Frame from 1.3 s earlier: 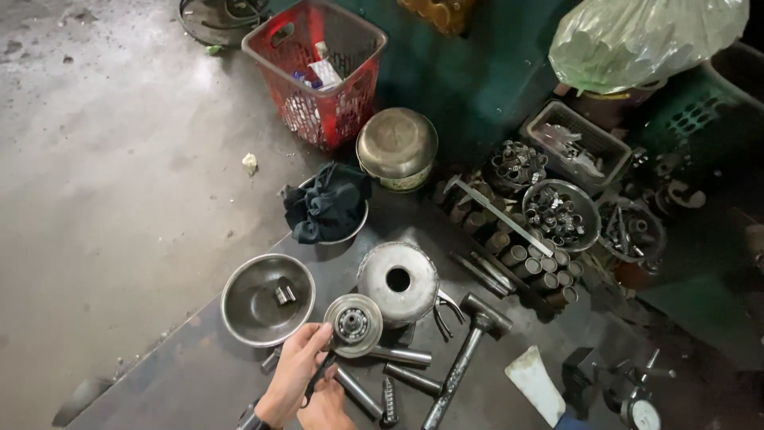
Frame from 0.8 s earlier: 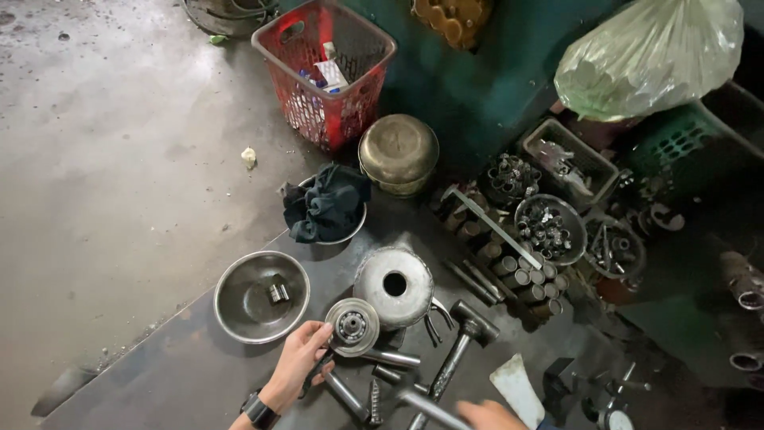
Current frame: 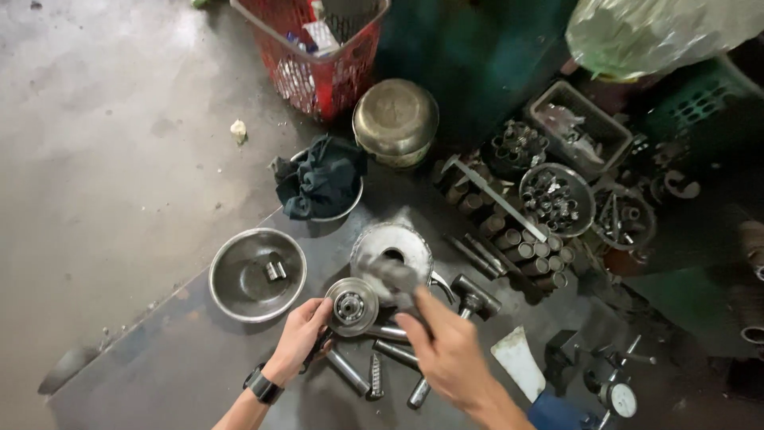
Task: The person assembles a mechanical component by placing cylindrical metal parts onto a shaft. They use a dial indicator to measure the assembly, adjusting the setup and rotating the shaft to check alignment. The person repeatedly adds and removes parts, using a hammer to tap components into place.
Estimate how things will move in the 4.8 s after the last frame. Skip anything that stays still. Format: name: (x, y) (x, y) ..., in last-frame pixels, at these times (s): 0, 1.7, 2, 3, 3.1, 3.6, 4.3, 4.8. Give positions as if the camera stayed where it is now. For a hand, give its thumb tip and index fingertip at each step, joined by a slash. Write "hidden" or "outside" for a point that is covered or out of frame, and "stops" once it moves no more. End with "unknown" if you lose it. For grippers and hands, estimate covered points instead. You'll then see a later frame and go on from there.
steel crankshaft with connecting rod: (350, 307) (606, 427) outside outside outside outside outside outside
short steel hammer: (403, 293) (592, 386) stops
right hand: (406, 320)/(417, 304) outside outside outside outside outside outside outside

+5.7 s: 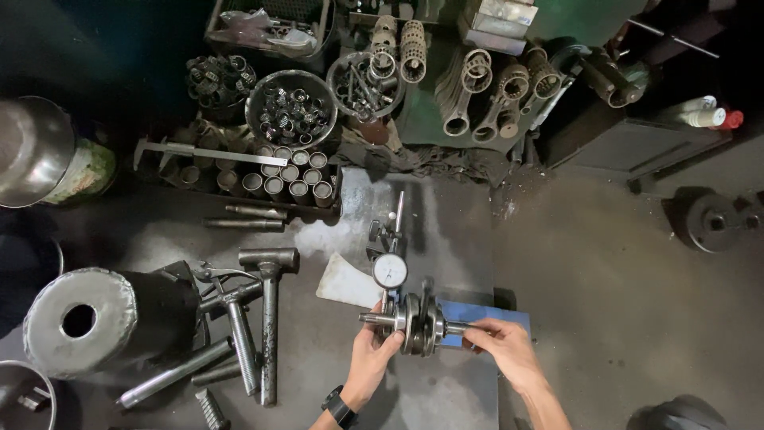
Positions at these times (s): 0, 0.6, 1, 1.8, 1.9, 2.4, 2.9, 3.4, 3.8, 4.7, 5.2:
steel crankshaft with connecting rod: (419, 324) (419, 324) (419, 323) (417, 323) (417, 323) (416, 323) (417, 323) (417, 322) (416, 319) (613, 372) outside
left hand: (400, 334)/(384, 301) (398, 333)/(385, 301) (399, 332)/(383, 302) (398, 332)/(382, 302) (398, 332)/(382, 302) (396, 332)/(382, 303) (396, 332)/(382, 303) (397, 332)/(382, 302) (380, 322)/(384, 321) (618, 381)/(620, 339) unknown
right hand: (470, 332)/(465, 332) (477, 319)/(466, 339) (471, 328)/(464, 318) (469, 329)/(465, 335) (468, 333)/(464, 331) (476, 318)/(462, 328) (465, 339)/(465, 325) (473, 320)/(462, 313) (465, 322)/(458, 320) (582, 392)/(618, 360) outside

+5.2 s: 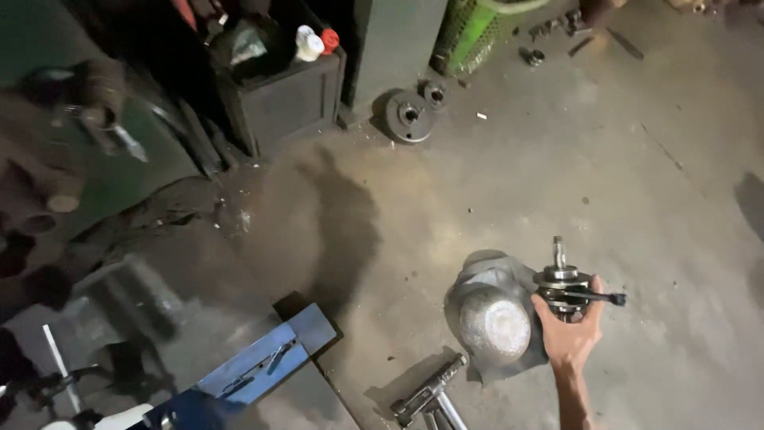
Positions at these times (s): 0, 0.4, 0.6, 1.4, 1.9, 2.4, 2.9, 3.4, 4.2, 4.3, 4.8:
steel crankshaft with connecting rod: (563, 290) (518, 317) (467, 361) outside outside outside outside stops
right hand: (532, 301)/(590, 280) (498, 331)/(535, 303) (467, 370)/(475, 328) outside outside (253, 418)/(268, 415) (266, 413)/(275, 426) (261, 409)/(264, 416) (253, 412)/(256, 414) (257, 408)/(263, 417) (260, 422)/(266, 421)

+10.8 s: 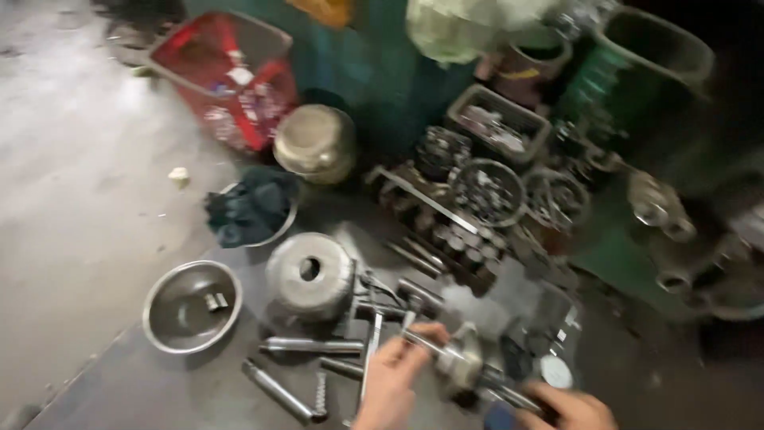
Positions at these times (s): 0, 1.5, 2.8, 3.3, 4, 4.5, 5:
steel crankshaft with connecting rod: (463, 362) (272, 273) (272, 273) (272, 273) (272, 273) (272, 273) (289, 271)
ribbed steel punch: (320, 393) (320, 393) (275, 257) (306, 260) (300, 286) (302, 388) (297, 364)
dark steel bar: (341, 367) (333, 376) (356, 390) (350, 304) (370, 336) (335, 393) (329, 392)
left hand: (423, 345)/(433, 333) (274, 356)/(279, 350) (283, 267)/(288, 250) (310, 266)/(305, 254) (304, 285)/(301, 268) (299, 375)/(296, 362) (259, 299)/(267, 293)
right hand: (499, 397)/(503, 378) (339, 384)/(337, 375) (346, 403)/(344, 394) (366, 324)/(370, 341) (352, 365)/(360, 353) (348, 399)/(362, 389) (343, 284)/(338, 266)

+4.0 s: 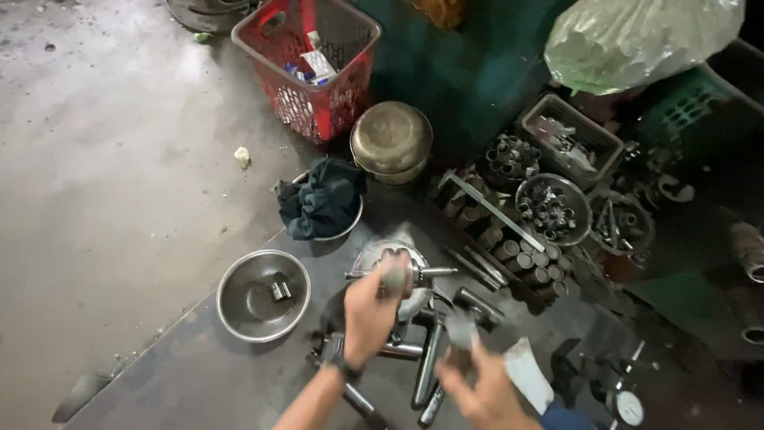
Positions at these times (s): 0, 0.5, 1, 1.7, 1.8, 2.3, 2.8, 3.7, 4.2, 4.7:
steel crankshaft with connecting rod: (400, 275) (400, 275) (395, 269) outside outside outside outside outside outside outside
ribbed steel punch: (392, 282) (361, 375) (355, 351) stops
dark steel bar: (461, 340) (389, 382) stops
left hand: (405, 283)/(402, 266) (362, 363)/(359, 351) (329, 285)/(335, 279) (538, 391)/(546, 383) (577, 409)/(584, 409) (573, 427)/outside (560, 420)/(563, 426) outside/(561, 403) outside/(561, 406) outside/(562, 405)
right hand: (443, 367)/(446, 355) (402, 389)/(414, 381) (425, 282)/(423, 263) outside outside outside outside outside outside outside

